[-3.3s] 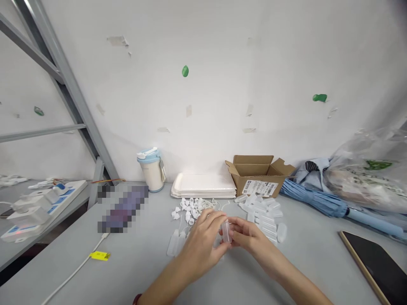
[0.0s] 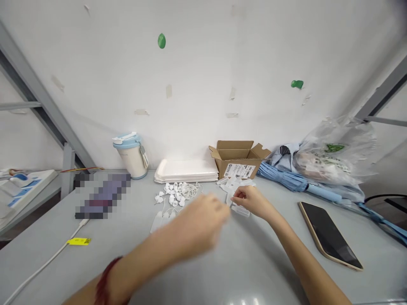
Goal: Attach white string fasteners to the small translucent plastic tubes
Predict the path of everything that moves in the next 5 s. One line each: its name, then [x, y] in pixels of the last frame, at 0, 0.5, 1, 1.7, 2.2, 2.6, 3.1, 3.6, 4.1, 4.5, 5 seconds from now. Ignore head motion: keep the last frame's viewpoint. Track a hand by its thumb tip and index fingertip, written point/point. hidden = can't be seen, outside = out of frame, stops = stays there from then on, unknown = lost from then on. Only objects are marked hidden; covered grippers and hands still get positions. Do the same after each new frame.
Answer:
small translucent plastic tube: hidden [236, 206] [234, 209] [214, 200] [203, 208] [205, 207] [205, 210] [205, 212] [208, 206] [217, 207] [215, 220]
white string fastener: hidden [196, 183] [198, 184] [190, 190] [198, 201] [204, 199] [202, 200] [201, 202] [205, 199] [214, 200] [212, 208]
left hand: [216, 224]/[222, 233] [195, 182]/[193, 185] [197, 182]/[197, 185] [190, 192]/[188, 189] [194, 202]/[205, 199] [199, 205]/[207, 202] [203, 203]/[207, 206] [204, 204]/[206, 206] [202, 204]/[204, 201] [214, 236]/[214, 210] [209, 233]/[210, 216]
right hand: [233, 198]/[236, 202] [239, 211]/[238, 206] [240, 214]/[235, 211] [211, 202]/[210, 201] [204, 213]/[201, 204] [205, 211]/[203, 200] [204, 215]/[203, 201] [201, 219]/[202, 206] [206, 211]/[209, 201] [213, 209]/[217, 206] [211, 215]/[217, 219]

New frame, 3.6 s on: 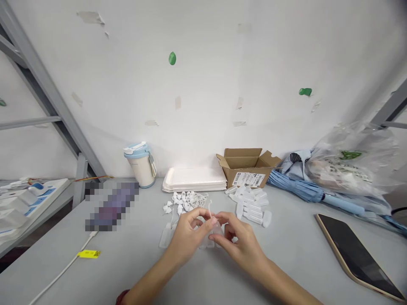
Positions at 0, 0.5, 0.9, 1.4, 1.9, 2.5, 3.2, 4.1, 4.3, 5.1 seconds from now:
small translucent plastic tube: [216, 226] [220, 220] [227, 220] [226, 234] [225, 234] stops
white string fastener: [211, 214] [215, 212] [224, 212] [222, 221] stops
left hand: [216, 218]/[217, 219] [213, 218]/[215, 214] [226, 253]/[224, 223] [220, 249]/[221, 230] [226, 252]/[226, 228] [224, 247]/[227, 228] [214, 224]/[212, 207] [190, 206]/[196, 194] [189, 205]/[195, 191] [197, 214]/[207, 204]
right hand: [212, 234]/[213, 219] [217, 225]/[219, 214] [224, 222]/[227, 219] [222, 228]/[228, 234] [230, 248]/[225, 232] [229, 248]/[231, 239] [228, 229]/[226, 219] [238, 217]/[233, 203] [237, 217]/[232, 204] [238, 210]/[230, 194]

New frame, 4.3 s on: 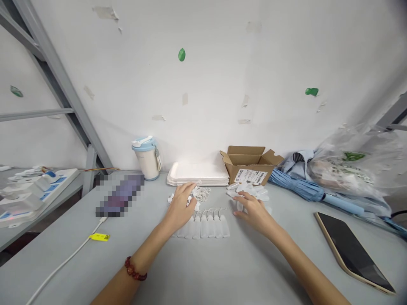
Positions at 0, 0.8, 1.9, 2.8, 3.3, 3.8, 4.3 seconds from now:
small translucent plastic tube: hidden [239, 198] [227, 201] [222, 209] stops
white string fastener: hidden [201, 201] [213, 208] [213, 209] [213, 209] [213, 210] [214, 207]
left hand: [193, 197]/[198, 184] [200, 205]/[210, 197] [213, 212]/[220, 207] [216, 209]/[217, 209] [215, 210]/[213, 209] [214, 209]/[213, 208] [217, 206]/[221, 210]
right hand: [238, 211]/[233, 199] [240, 204]/[232, 189] [232, 200]/[231, 197] [225, 208]/[223, 207] [225, 208]/[223, 206] [224, 213]/[220, 208] [224, 216]/[216, 205]

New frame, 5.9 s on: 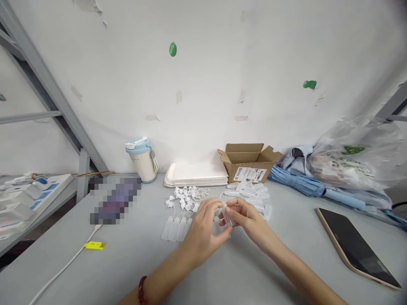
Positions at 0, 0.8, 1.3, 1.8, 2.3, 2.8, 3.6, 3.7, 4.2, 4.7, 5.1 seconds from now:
small translucent plastic tube: [227, 217] [232, 226] stops
small translucent plastic tube: hidden [232, 193] [232, 193] [232, 193] [230, 193] [231, 194] [223, 202] [223, 202] [222, 207] [225, 206] [227, 201]
white string fastener: [223, 204] [229, 212] stops
white string fastener: hidden hidden hidden hidden hidden [195, 193] [211, 203] [211, 203] [217, 202] [221, 198] [222, 195]
left hand: [226, 225]/[225, 206] [231, 236]/[232, 213] [234, 236]/[235, 215] [218, 208]/[213, 196] [191, 203]/[201, 204] [193, 196]/[202, 188] [211, 212]/[216, 196] [210, 212]/[216, 196] [214, 216]/[221, 197] [218, 223]/[227, 202] [219, 225]/[229, 205]
right hand: [225, 207]/[225, 209] [236, 214]/[238, 226] [234, 214]/[239, 227] [236, 206]/[235, 214] [237, 199]/[230, 196] [234, 202]/[229, 201] [225, 206]/[225, 201] [226, 205]/[226, 201] [222, 211]/[218, 197] [225, 208]/[220, 198] [227, 205]/[224, 198]

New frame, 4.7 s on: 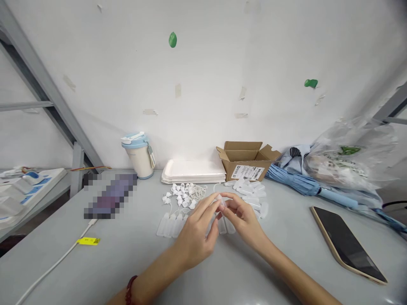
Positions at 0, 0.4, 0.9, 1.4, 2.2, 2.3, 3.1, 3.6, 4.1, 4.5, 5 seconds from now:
small translucent plastic tube: [222, 203] [224, 198] [221, 209] [231, 214] [235, 221] stops
small translucent plastic tube: hidden hidden hidden hidden hidden hidden hidden [247, 201] [248, 203] [245, 201] [227, 199]
white string fastener: [218, 196] [219, 192] [217, 200] [227, 202] [232, 208] [232, 209] [230, 211] [230, 211] [230, 211] [230, 211] hidden
white string fastener: hidden hidden hidden hidden hidden hidden hidden hidden [201, 194] [197, 193] [211, 201]
left hand: [215, 220]/[224, 199] [216, 222]/[226, 203] [220, 218]/[222, 200] [230, 225]/[231, 200] [236, 233]/[235, 208] [236, 233]/[235, 209] [193, 192]/[197, 187] [198, 197]/[205, 201] [206, 200]/[206, 211] [190, 181]/[205, 187] [198, 184]/[219, 200]
right hand: [222, 206]/[217, 196] [224, 202]/[222, 195] [220, 208]/[219, 206] [231, 207]/[233, 214] [237, 215]/[242, 225] [237, 215]/[242, 225] [242, 208]/[238, 210] [249, 205]/[245, 200] [257, 209]/[249, 202] [246, 204]/[242, 199] [233, 200]/[227, 194]

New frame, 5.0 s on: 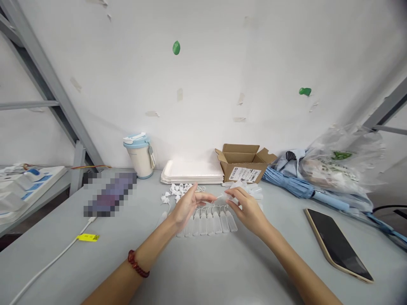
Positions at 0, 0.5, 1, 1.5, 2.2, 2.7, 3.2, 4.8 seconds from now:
small translucent plastic tube: [225, 199] [224, 202] [221, 207] [221, 209] [225, 209] [227, 215] [238, 218] [239, 222]
white string fastener: [209, 201] [213, 204] [214, 204] [215, 203] [222, 197] [224, 203] [234, 205] [236, 210]
left hand: [197, 184]/[217, 200] [202, 186]/[218, 200] [219, 206]/[220, 206] [218, 202]/[215, 209] [227, 217]/[225, 198] [228, 220]/[230, 204] [241, 228]/[239, 207] [240, 231]/[240, 216]
right hand: [230, 200]/[224, 195] [227, 204]/[219, 198] [220, 210]/[217, 204] [219, 212]/[216, 203] [227, 199]/[220, 200] [227, 202]/[222, 207] [241, 211]/[242, 218] [241, 217]/[241, 222]

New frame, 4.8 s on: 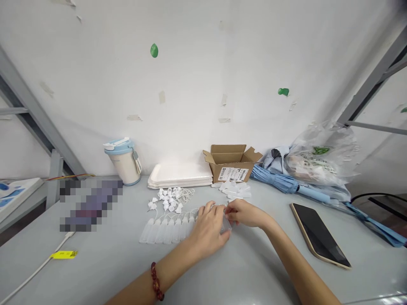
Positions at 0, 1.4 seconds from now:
right hand: [229, 216]/[229, 222] [233, 198]/[236, 206]

